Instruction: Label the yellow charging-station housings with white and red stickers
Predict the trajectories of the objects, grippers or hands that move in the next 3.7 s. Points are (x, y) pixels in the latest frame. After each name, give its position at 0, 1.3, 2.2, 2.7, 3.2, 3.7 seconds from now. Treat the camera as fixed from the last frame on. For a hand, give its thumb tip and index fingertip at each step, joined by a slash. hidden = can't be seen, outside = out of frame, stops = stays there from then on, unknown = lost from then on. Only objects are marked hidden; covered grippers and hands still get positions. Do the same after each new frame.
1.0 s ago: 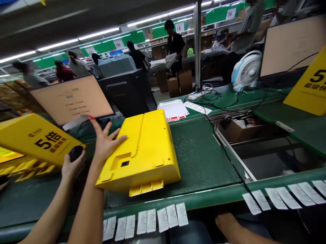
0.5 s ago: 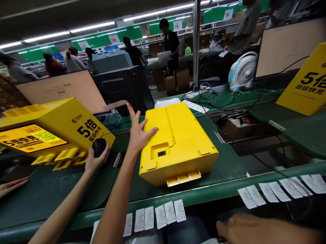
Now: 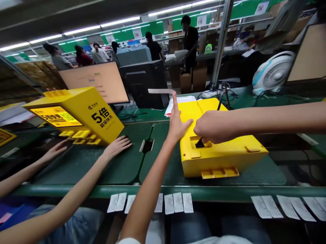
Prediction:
yellow charging-station housing: (216, 139) (217, 141) (215, 135) (215, 135) (215, 135) (211, 131)
red sticker strip: (162, 91) (171, 95) (128, 152) (112, 173) (153, 121) (163, 120)
small white printed label: (187, 203) (187, 203) (195, 185) (198, 173) (232, 137) (235, 143)
left hand: (196, 119)/(174, 93) (189, 121)/(174, 95) (191, 182)/(131, 161) (193, 170)/(117, 171) (191, 142)/(157, 117) (196, 141)/(187, 125)

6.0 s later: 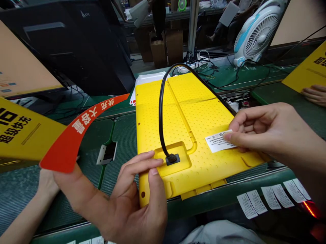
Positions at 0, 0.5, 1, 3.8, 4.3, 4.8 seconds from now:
yellow charging-station housing: hidden (189, 136) (188, 136) hidden hidden (206, 136)
right hand: (223, 143)/(230, 138) (222, 145)/(229, 138) (219, 144)/(225, 142) unknown

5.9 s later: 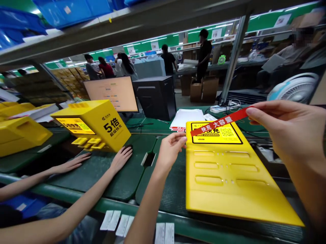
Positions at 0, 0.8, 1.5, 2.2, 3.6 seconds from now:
red sticker strip: (219, 123) (221, 129) (218, 144) stops
left hand: (189, 137)/(186, 135) (193, 130)/(191, 135) (191, 142)/(192, 145) (194, 142)/(194, 146) (194, 143)/(194, 145)
right hand: (246, 111)/(250, 106) (252, 126)/(257, 122) (240, 143)/(245, 143) (241, 145)/(245, 144) (239, 145)/(244, 145)

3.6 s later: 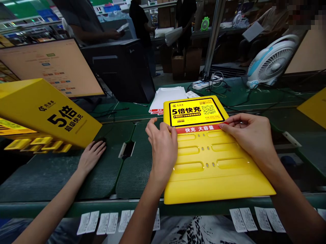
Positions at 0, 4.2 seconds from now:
red sticker strip: (199, 129) outside
left hand: (171, 128)/(171, 132) (175, 122)/(179, 118)
right hand: (219, 125)/(224, 124) (232, 175)/(216, 168)

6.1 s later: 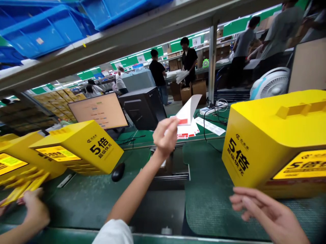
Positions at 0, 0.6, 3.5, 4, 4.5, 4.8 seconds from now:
yellow charging-station housing: (81, 149) (81, 149) hidden (215, 177) stops
black power cable: hidden hidden (266, 130) (245, 129) (241, 128) (246, 113)
red sticker strip: (182, 121) (233, 192) hidden (157, 130) (188, 119) (175, 122)
white sticker backing sheet: (188, 110) (211, 170) hidden hidden hidden hidden
left hand: (176, 128)/(179, 123) (237, 204)/(236, 183) unknown

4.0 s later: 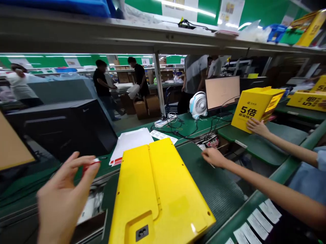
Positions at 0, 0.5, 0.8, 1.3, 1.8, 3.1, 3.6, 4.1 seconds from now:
yellow charging-station housing: (155, 193) (155, 193) (155, 193) (155, 193) (155, 193) (162, 199) (164, 194) (168, 196)
black power cable: (191, 139) (188, 138) (185, 128) (173, 227) (153, 216) (115, 199) stops
red sticker strip: (91, 165) (137, 141) (116, 148) (122, 135) (88, 127) (111, 179) (115, 171) (115, 175)
small white printed label: hidden hidden hidden hidden hidden (280, 237) (272, 206) (257, 180)
left hand: (107, 161)/(104, 162) (145, 167)/(136, 146) (154, 160)/(103, 147) (165, 148)/(121, 133) (121, 122)/(89, 113) (151, 189)/(112, 173) (152, 189)/(120, 165) (152, 189)/(113, 173)
right hand: (201, 158)/(204, 158) (192, 144)/(198, 143) (181, 137)/(184, 134) (152, 130)/(164, 142) outside (188, 211)/(181, 202) (278, 209)/(280, 215) (253, 183)/(259, 183)

